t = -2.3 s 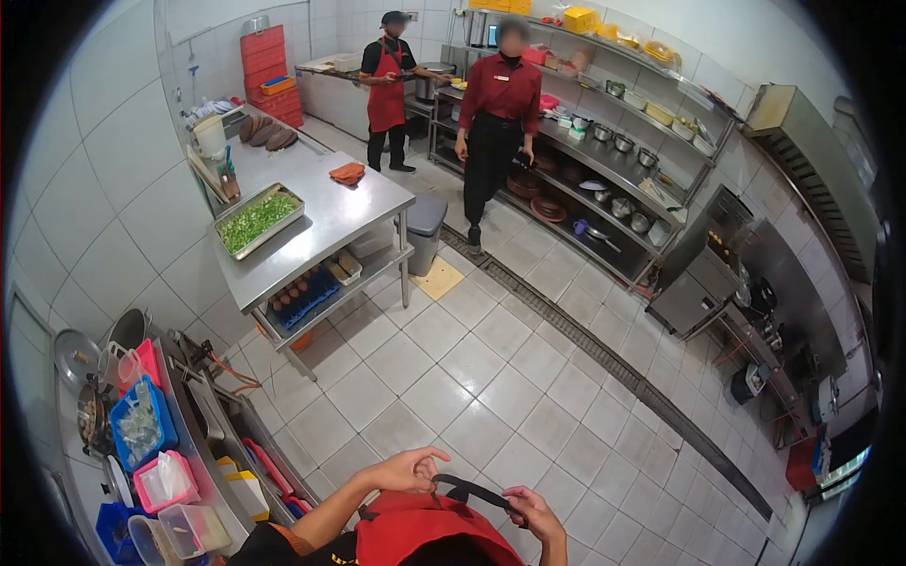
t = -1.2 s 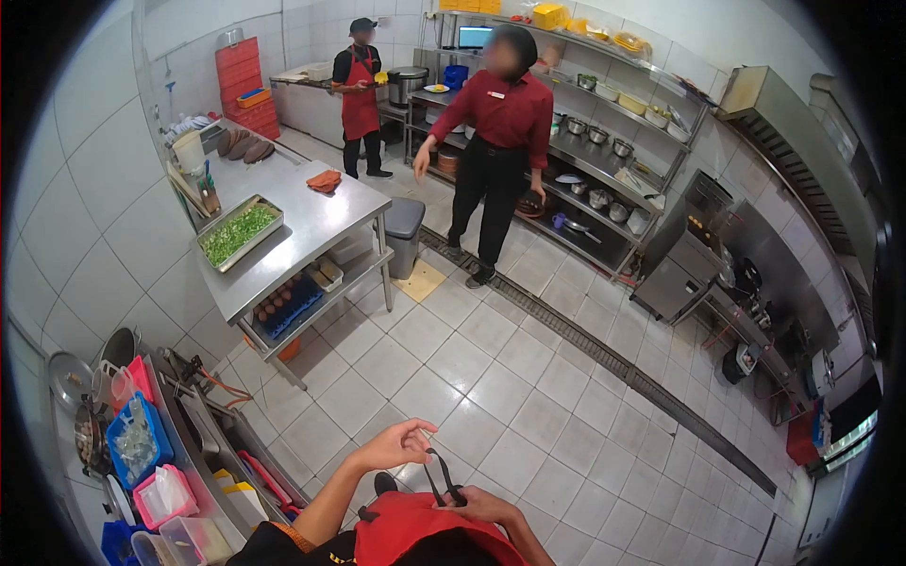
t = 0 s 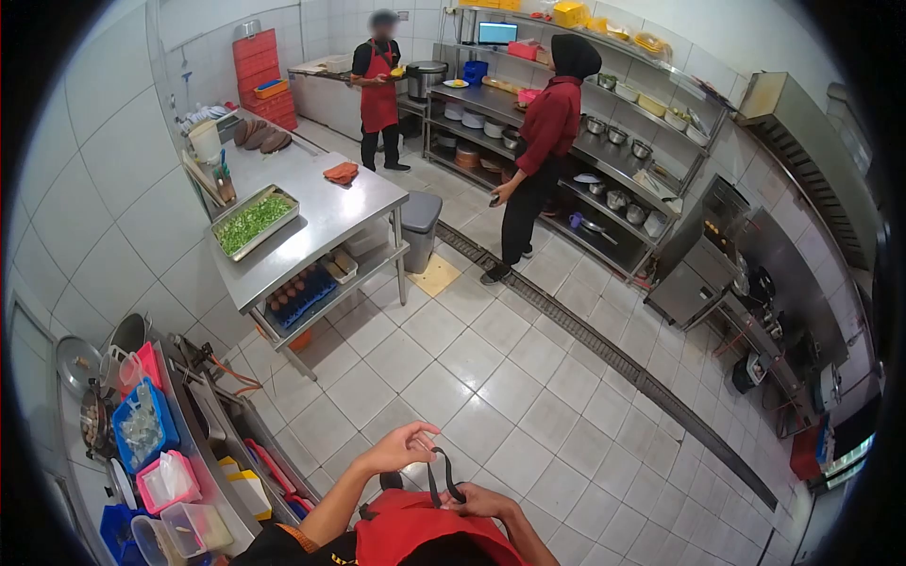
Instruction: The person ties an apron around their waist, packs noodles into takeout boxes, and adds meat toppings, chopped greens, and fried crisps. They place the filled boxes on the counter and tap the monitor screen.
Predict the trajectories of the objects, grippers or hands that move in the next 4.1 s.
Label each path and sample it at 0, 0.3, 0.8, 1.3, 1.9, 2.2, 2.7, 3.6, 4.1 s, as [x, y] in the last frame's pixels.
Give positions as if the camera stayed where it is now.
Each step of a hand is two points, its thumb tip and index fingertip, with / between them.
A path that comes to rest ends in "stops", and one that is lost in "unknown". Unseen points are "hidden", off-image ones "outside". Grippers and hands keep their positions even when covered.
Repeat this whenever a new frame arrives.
left hand: [432, 458]/[438, 435] [432, 459]/[439, 436] [435, 455]/[438, 431] [410, 455]/[412, 436] [397, 449]/[399, 437] [398, 447]/[403, 444] [413, 445]/[416, 445] [429, 480]/[433, 465] [430, 474]/[430, 457]
right hand: [444, 509]/[441, 507] [444, 510]/[440, 506] [444, 503]/[439, 491] [437, 500]/[434, 487] [437, 478]/[430, 469] [458, 458]/[448, 457] [446, 478]/[440, 465] [488, 478]/[482, 476] [474, 511]/[464, 511]

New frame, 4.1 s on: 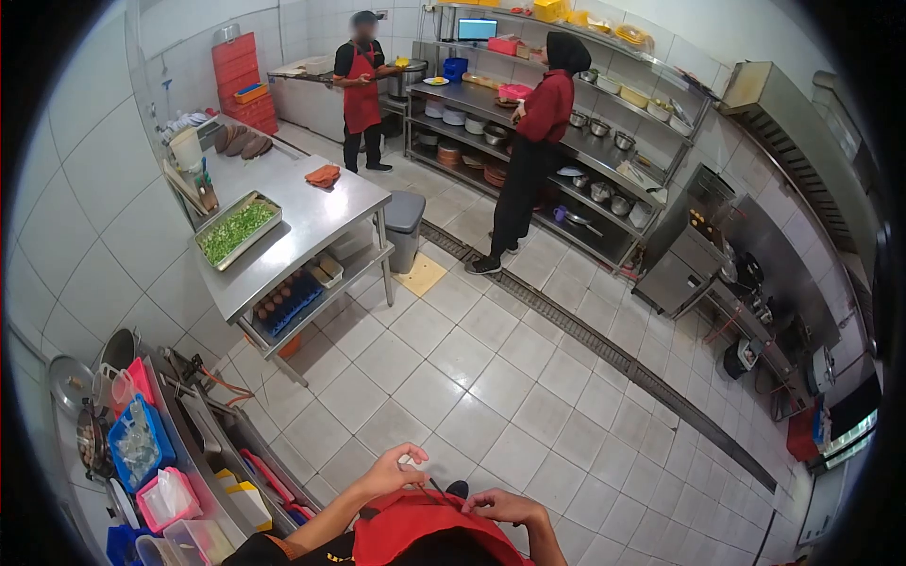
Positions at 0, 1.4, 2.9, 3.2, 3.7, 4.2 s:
left hand: [427, 478]/[427, 461] [442, 498]/[443, 499] [443, 499]/[442, 500] [444, 502]/[438, 507] [445, 502]/[442, 501] [447, 503]/[446, 503]
right hand: [473, 512]/[464, 513] [455, 514]/[452, 517] [446, 509]/[442, 512] [445, 507]/[439, 509] [447, 508]/[452, 516] [459, 487]/[456, 497]

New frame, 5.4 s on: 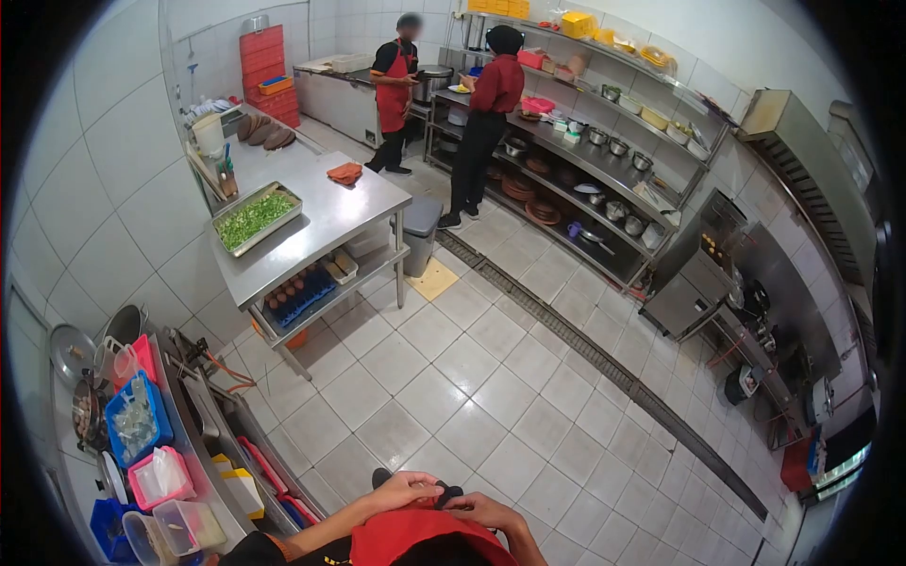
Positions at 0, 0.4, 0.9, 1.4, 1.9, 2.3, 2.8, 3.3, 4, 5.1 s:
left hand: [439, 490]/[439, 489] [435, 487]/[444, 487] [437, 482]/[444, 488] [490, 488]/[494, 493] [524, 498]/[517, 498] [521, 491]/[517, 491] [481, 559]/[478, 559] outside outside outside
right hand: [448, 512]/[442, 512] [448, 512]/[441, 512] [449, 505]/[454, 518] [495, 523]/[484, 525] [516, 523]/[505, 522] [502, 507]/[490, 512] [448, 559]/[440, 549] outside unknown

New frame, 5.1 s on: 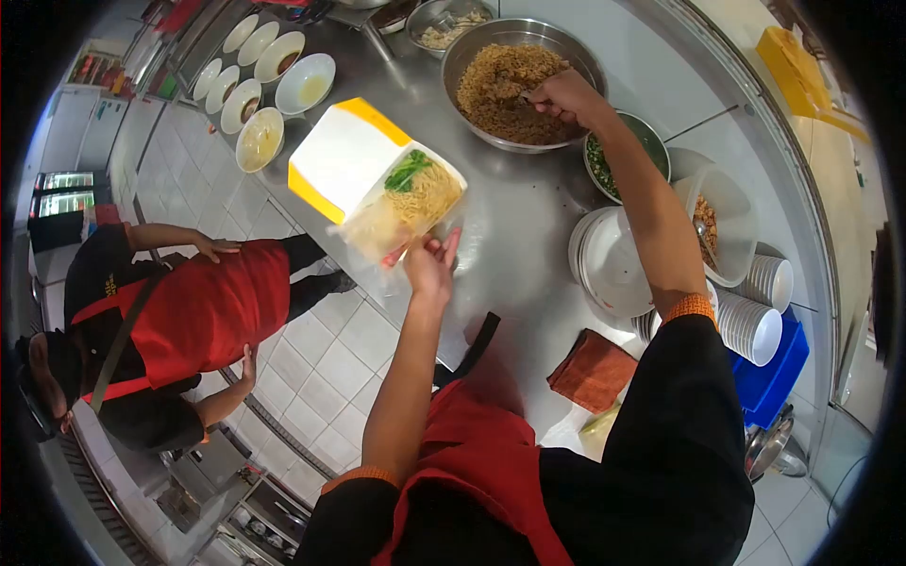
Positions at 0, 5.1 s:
long metal serving spoon: [527, 95] [536, 117]
right hand: [531, 98]/[543, 107] [611, 170]/[616, 180]

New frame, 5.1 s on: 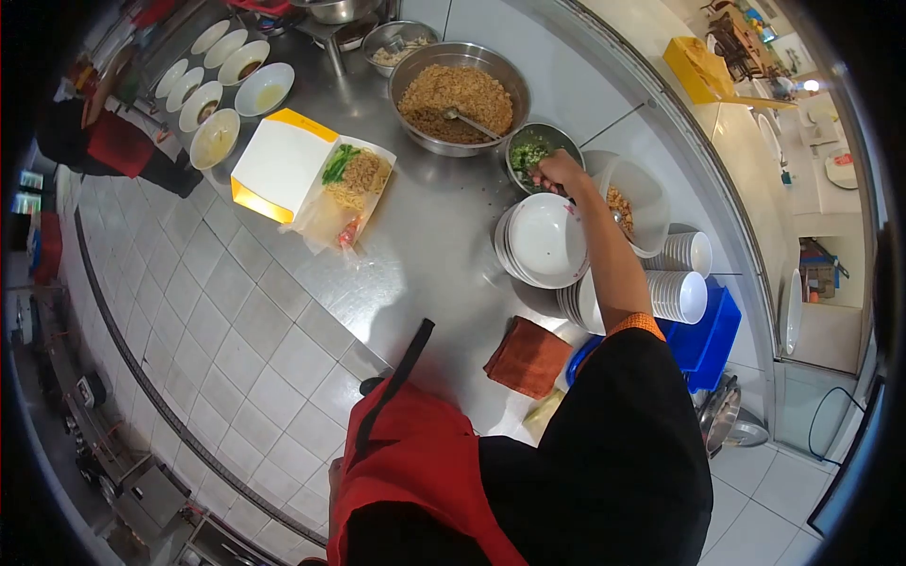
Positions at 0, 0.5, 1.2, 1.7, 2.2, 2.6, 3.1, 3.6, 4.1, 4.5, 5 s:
small metal spoon: [539, 170] [556, 128] [375, 168] [383, 142] hidden hidden hidden [550, 179] [543, 175] hidden hidden
small metal spoon: hidden hidden hidden hidden [624, 225] [622, 221] [619, 217] [617, 213] [655, 190] [580, 133] [373, 172]
right hand: [532, 171]/[536, 178] [557, 140]/[552, 141] [382, 173]/[381, 175] [395, 157]/[393, 154] [524, 161]/[526, 158] [616, 215]/[616, 211] [623, 196]/[622, 196] [608, 204]/[610, 215] [655, 203]/[647, 203] [596, 163]/[587, 157] [390, 176]/[389, 173]

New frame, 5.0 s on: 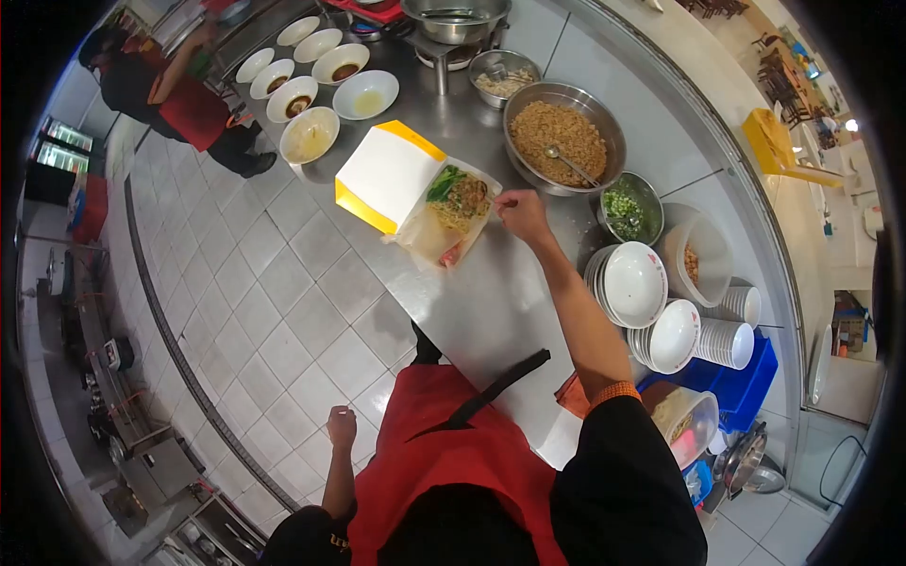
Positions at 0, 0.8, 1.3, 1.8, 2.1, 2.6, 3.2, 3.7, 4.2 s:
small metal spoon: [484, 200] [719, 240] hidden hidden hidden hidden hidden hidden hidden
clear plastic liner sheet: [432, 236] [435, 243] [440, 221] [449, 217] [436, 220] stops
translucent plastic tub of fried crisps: hidden hidden hidden hidden hidden hidden [402, 274] [378, 324] [299, 412]
metal tongs: hidden hidden hidden hidden hidden hidden hidden [350, 321] [275, 419]
left hand: [349, 411]/[344, 408] [419, 242]/[429, 231] [465, 188]/[472, 187] [457, 163]/[470, 145] [467, 145]/[475, 123] [309, 279]/[298, 269] [414, 454]/[386, 451] [371, 426]/[358, 416] [304, 448]/[291, 442]
right hand: [497, 205]/[496, 201] [715, 256]/[718, 253] [469, 209]/[489, 193] [496, 181]/[501, 174] [444, 181]/[458, 167] [448, 176]/[449, 179] [420, 297]/[421, 303] [400, 353]/[404, 346] [358, 445]/[359, 432]

